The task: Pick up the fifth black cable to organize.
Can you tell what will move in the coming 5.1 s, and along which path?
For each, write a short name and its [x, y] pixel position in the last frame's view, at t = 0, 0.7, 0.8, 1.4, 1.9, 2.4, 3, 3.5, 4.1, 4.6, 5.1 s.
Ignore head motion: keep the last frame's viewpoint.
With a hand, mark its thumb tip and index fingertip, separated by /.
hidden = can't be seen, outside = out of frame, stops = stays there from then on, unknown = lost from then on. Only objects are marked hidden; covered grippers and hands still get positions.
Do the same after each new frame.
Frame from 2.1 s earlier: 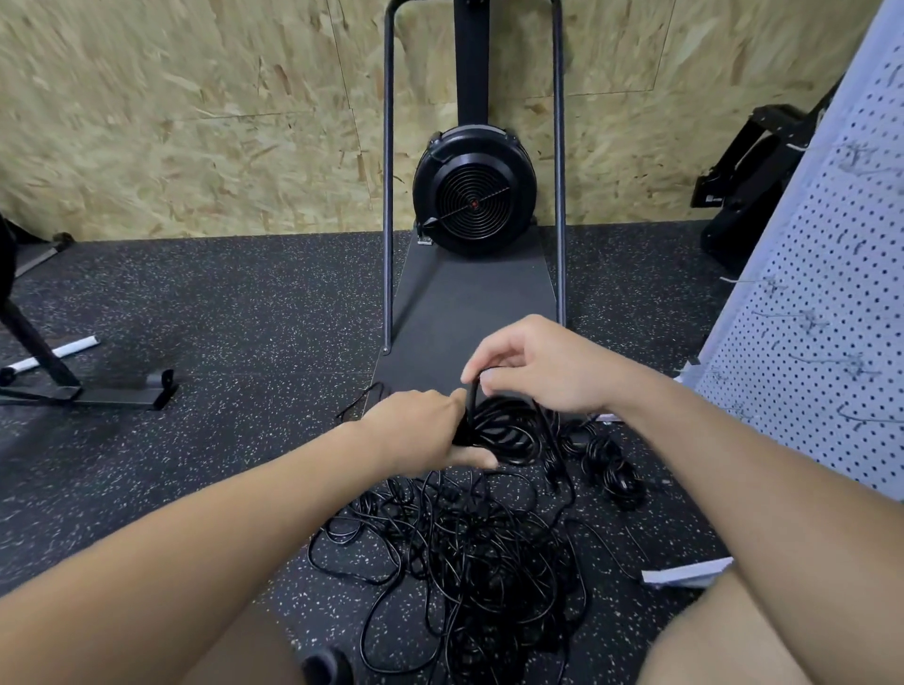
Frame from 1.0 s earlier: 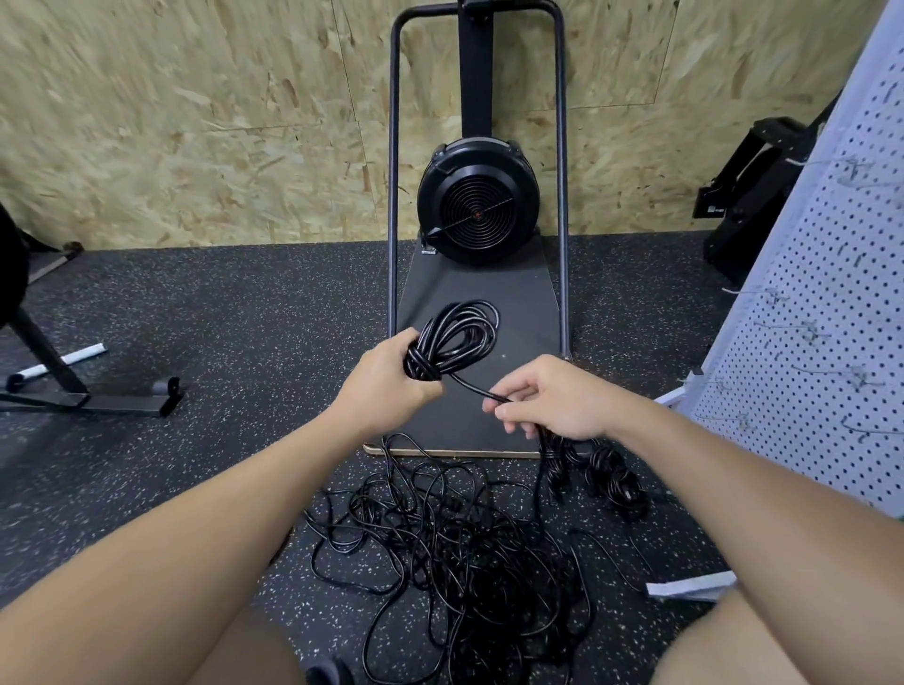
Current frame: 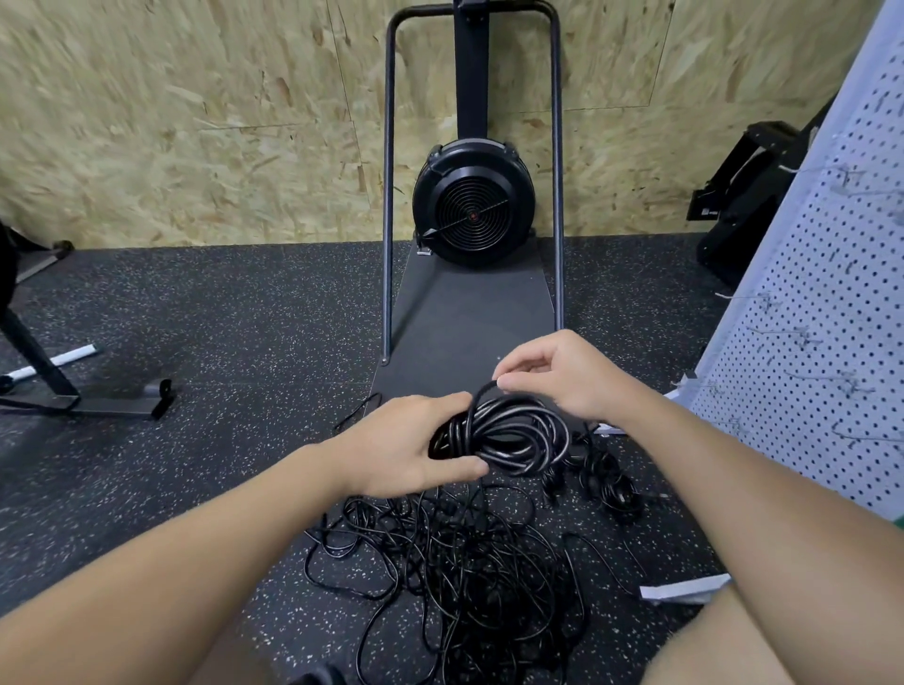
black power cable: [480, 435] [438, 351] [444, 365] [497, 436] [481, 402] [471, 370] [486, 419] [485, 427] [493, 388] [462, 364] [461, 367]
left hand: [486, 466]/[464, 436] [455, 385]/[433, 355] [456, 398]/[433, 372] [503, 459]/[479, 429] [492, 432]/[471, 412] [474, 399]/[467, 381] [510, 452]/[471, 413] [477, 447]/[472, 415] [501, 414]/[492, 383] [487, 380]/[461, 367] [482, 391]/[476, 366]
right hand: [506, 383]/[502, 384] [481, 391]/[486, 410] [479, 405]/[505, 423] [492, 401]/[507, 396] [508, 403]/[497, 407] [499, 405]/[499, 418] [495, 412]/[506, 423] [519, 403]/[515, 397] [525, 413]/[532, 424] [503, 388]/[510, 385] [496, 353]/[484, 358]

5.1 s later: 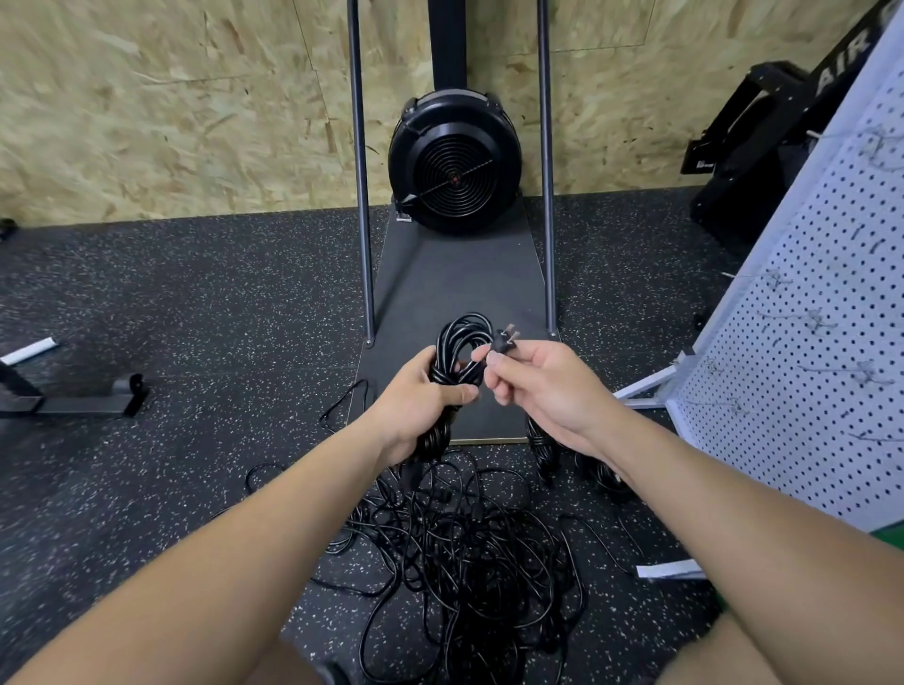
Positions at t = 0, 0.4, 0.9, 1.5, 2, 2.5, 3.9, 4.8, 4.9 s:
black power cable: [451, 376] [458, 399] [490, 389] [487, 396] [473, 406] [489, 400] [518, 410] [561, 410] [573, 413]
left hand: [475, 400]/[467, 371] [477, 387]/[479, 383] [493, 400]/[480, 397] [497, 400]/[492, 382] [473, 386]/[478, 365] [496, 405]/[496, 367] [534, 429]/[531, 408] [544, 400]/[544, 400] [559, 406]/[546, 415]
right hand: [489, 362]/[476, 367] [484, 366]/[494, 405] [501, 394]/[515, 418] [493, 384]/[516, 397] [481, 380]/[485, 358] [504, 393]/[496, 374] [546, 332]/[530, 353] [569, 349]/[572, 354] [574, 362]/[579, 363]

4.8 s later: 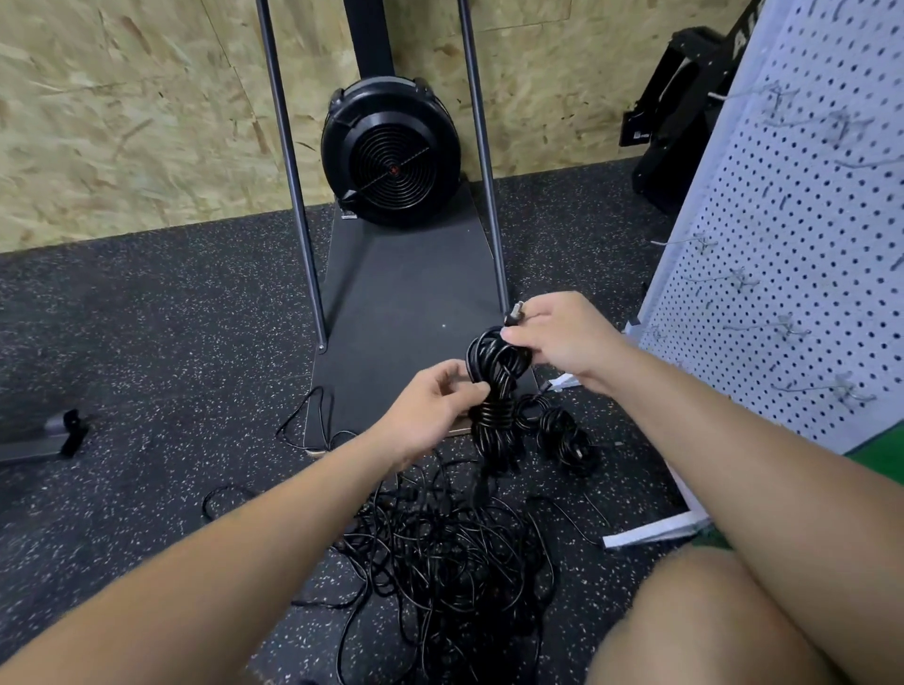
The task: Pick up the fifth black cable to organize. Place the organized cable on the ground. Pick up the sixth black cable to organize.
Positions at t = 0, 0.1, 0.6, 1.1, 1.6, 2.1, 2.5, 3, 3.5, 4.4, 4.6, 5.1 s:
black power cable: [494, 400] [532, 366] [523, 329] [492, 343] [439, 485] stops
black power cable: hidden hidden hidden hidden hidden [408, 495] [400, 441] [386, 392] [377, 394] [425, 382] [419, 381] [364, 372]
left hand: [484, 390]/[484, 389] [501, 394]/[490, 404] [502, 419]/[499, 423] [471, 424]/[471, 430] [446, 436]/[449, 438] [385, 483]/[409, 474] [379, 445]/[389, 432] [398, 435]/[407, 409] [379, 381]/[385, 401] [420, 407]/[437, 405] [429, 412]/[436, 412] [359, 339]/[370, 349]
right hand: [503, 335]/[508, 340] [511, 347]/[517, 348] [504, 391]/[515, 389] [498, 392]/[502, 390] [472, 451]/[473, 455] [407, 515]/[419, 501] [407, 443]/[408, 452] [405, 299]/[395, 317] [410, 446]/[383, 428] [417, 323]/[406, 334] [412, 331]/[406, 348] [379, 440]/[370, 417]

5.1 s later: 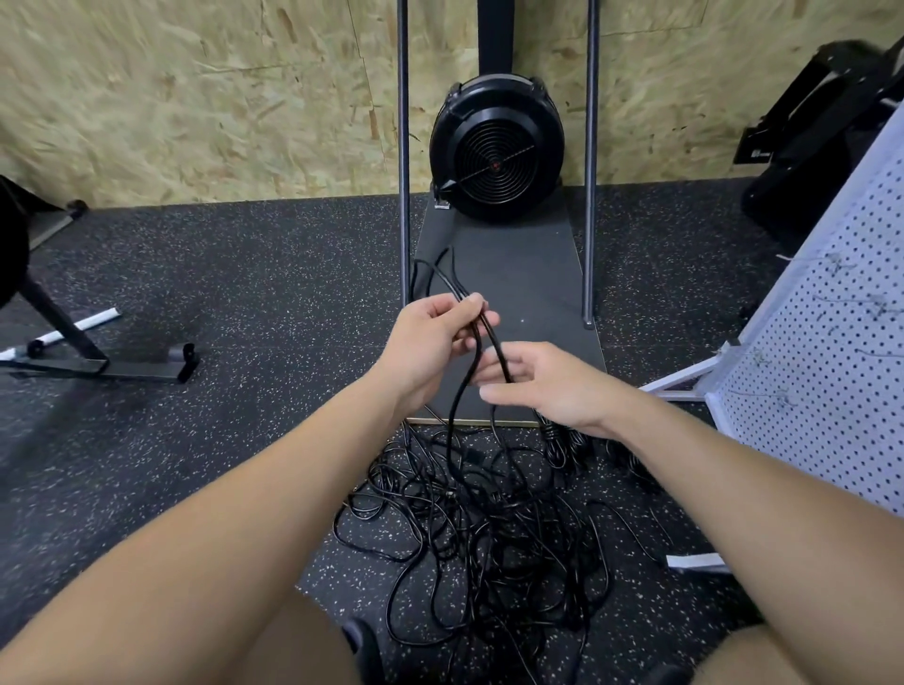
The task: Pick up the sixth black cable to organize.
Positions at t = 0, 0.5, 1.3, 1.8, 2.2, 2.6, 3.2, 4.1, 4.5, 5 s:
black power cable: [477, 333] [508, 353] [462, 354] [512, 361] [501, 363] [500, 361] [492, 352] [497, 353] [506, 307] [513, 348]
left hand: [478, 302]/[483, 314] [503, 407]/[517, 381] [451, 319]/[465, 330] [464, 344]/[477, 364] [516, 366]/[521, 369] [491, 323]/[501, 332] [469, 345]/[480, 337] [495, 353]/[486, 347] [483, 366]/[482, 382] [502, 321]/[508, 342]
right hand: [483, 398]/[475, 376] [523, 324]/[524, 331] [529, 379]/[521, 391] [522, 331]/[514, 343] [516, 317]/[508, 324] [524, 314]/[518, 307] [536, 293]/[529, 302] [506, 356]/[509, 368] [564, 313]/[549, 322] [540, 376]/[549, 397]

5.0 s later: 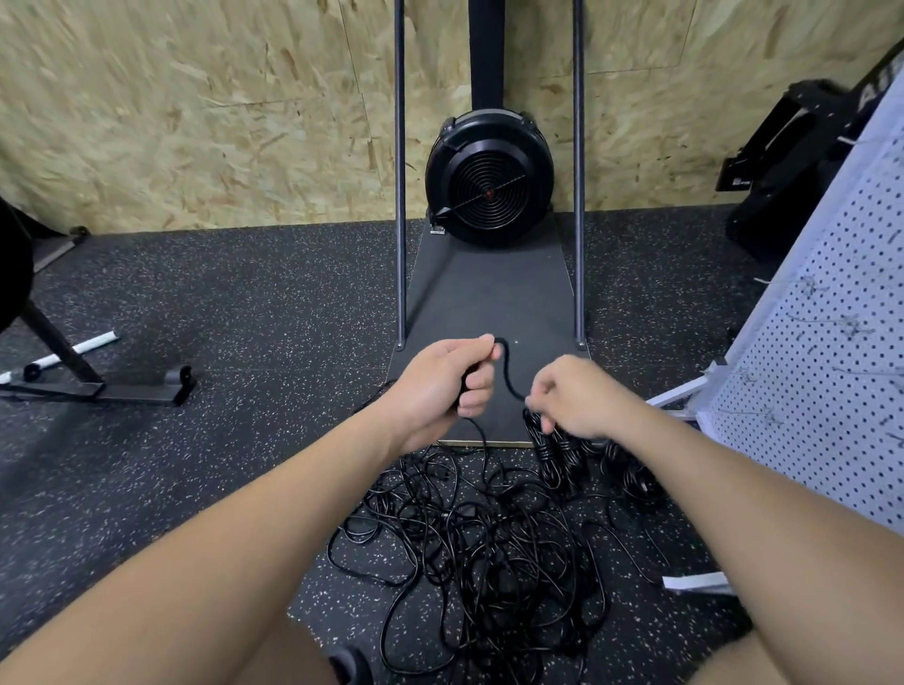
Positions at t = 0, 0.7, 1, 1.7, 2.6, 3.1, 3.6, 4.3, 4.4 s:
black power cable: [504, 367] [479, 369] [501, 360] [433, 326] [495, 379] [473, 356] [465, 371] [491, 372] [489, 360]
left hand: [493, 342]/[499, 361] [482, 351]/[493, 378] [510, 367]/[514, 394] [403, 313]/[412, 321] [504, 372]/[498, 398] [472, 332]/[478, 343] [484, 358]/[479, 372] [484, 336]/[488, 361] [476, 322]/[489, 343]
right hand: [531, 395]/[540, 415] [497, 376]/[486, 363] [511, 354]/[529, 340] [504, 395]/[509, 396] [536, 393]/[521, 364] [490, 410]/[494, 423] [484, 416]/[494, 399] [524, 407]/[522, 406] [513, 435]/[512, 438]

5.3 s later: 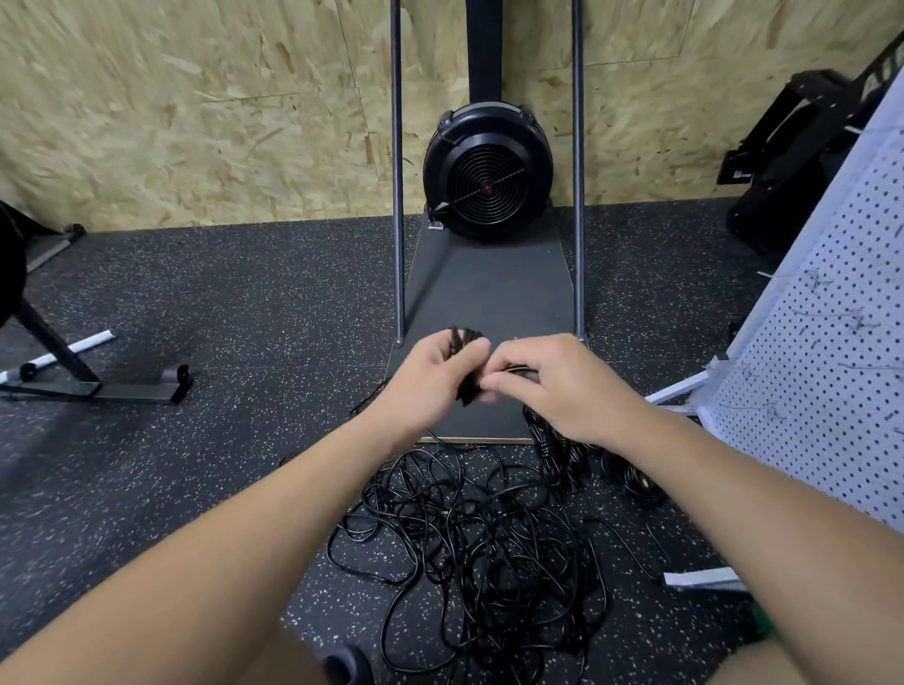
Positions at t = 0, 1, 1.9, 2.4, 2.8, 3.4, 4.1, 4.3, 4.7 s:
black power cable: [468, 367] [471, 346] [476, 390] [481, 401] [457, 347] [451, 350] [463, 382] [489, 410] [492, 400]
left hand: [490, 345]/[486, 376] [461, 313]/[469, 334] [512, 361]/[498, 406] [500, 388]/[485, 405] [445, 314]/[441, 331] [439, 315]/[434, 332] [488, 352]/[482, 383] [510, 399]/[490, 412] [500, 360]/[475, 396]
right hand: [487, 386]/[495, 388] [514, 401]/[515, 403] [484, 400]/[522, 368] [507, 402]/[509, 388] [487, 460]/[492, 438] [497, 436]/[502, 441] [474, 386]/[506, 366] [501, 376]/[503, 366] [520, 379]/[519, 385]

